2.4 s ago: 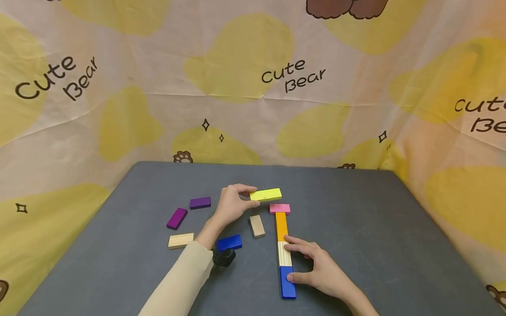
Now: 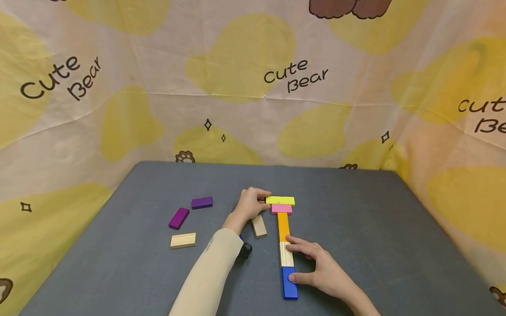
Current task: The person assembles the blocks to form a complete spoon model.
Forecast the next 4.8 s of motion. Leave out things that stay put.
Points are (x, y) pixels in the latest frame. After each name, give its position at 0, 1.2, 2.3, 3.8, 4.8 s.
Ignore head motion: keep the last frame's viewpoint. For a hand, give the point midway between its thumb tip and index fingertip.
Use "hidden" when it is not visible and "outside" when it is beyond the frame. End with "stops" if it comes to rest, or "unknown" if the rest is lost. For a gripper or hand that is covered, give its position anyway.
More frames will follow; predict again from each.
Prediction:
left hand: (268, 200) (268, 199) (268, 199) (255, 224) (254, 226)

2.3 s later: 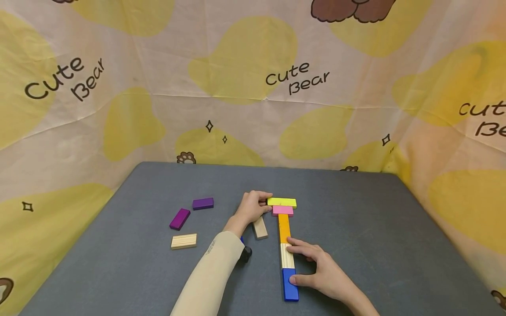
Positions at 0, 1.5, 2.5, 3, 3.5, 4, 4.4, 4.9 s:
plain wooden block: (260, 228) (260, 228) (260, 227) (260, 227) (259, 227) (260, 227) (260, 227) (261, 218)
left hand: (269, 201) (256, 225) (255, 228) (255, 228) (255, 227) (255, 227) (255, 227) (257, 218)

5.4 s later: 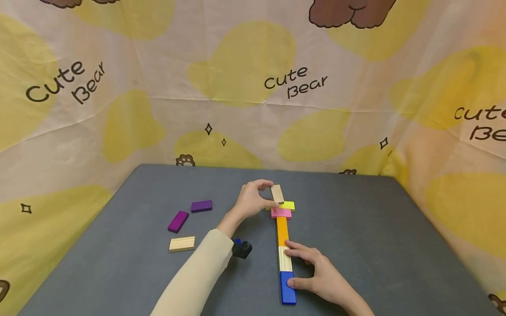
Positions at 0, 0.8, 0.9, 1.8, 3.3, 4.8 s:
plain wooden block: (277, 194) (292, 188) (292, 188) (291, 194) stops
left hand: (273, 194) (289, 189) (289, 189) (288, 189) (287, 188) (182, 215)

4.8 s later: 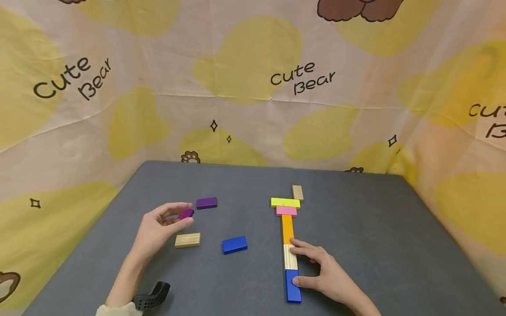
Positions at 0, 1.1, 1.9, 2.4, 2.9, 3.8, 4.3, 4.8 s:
striped light wooden block: (188, 240) (190, 243) (191, 246) (192, 248) (192, 250) (192, 249) (192, 247) (199, 235)
left hand: (187, 213) (180, 239) (190, 247) (190, 249) (188, 249) (188, 248) (187, 247) (193, 236)

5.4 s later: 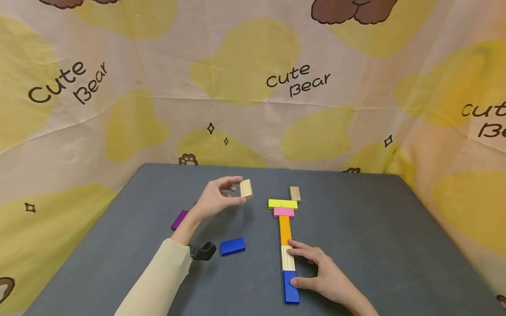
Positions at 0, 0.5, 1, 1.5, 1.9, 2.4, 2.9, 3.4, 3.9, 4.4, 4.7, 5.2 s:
striped light wooden block: (246, 189) (262, 186) (266, 189) stops
left hand: (241, 191) (257, 187) (261, 189) (260, 190) (263, 192) (264, 193) (262, 192) (254, 194) (225, 227) (223, 238) (226, 244) (225, 246)

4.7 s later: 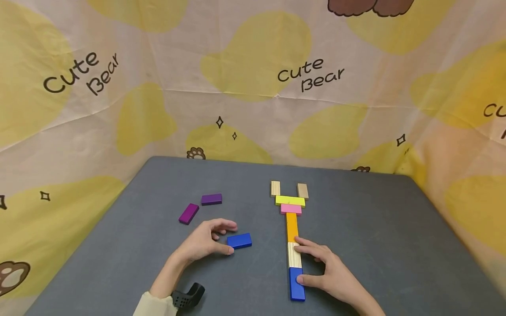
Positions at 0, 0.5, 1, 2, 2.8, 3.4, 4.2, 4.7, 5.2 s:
blue block: (240, 241) (239, 241) (240, 241) (239, 235) (268, 198) (280, 190) (287, 188) (286, 191) (290, 191)
left hand: (233, 238) (232, 241) (232, 241) (229, 235) (258, 198) (271, 189) (279, 186) stops

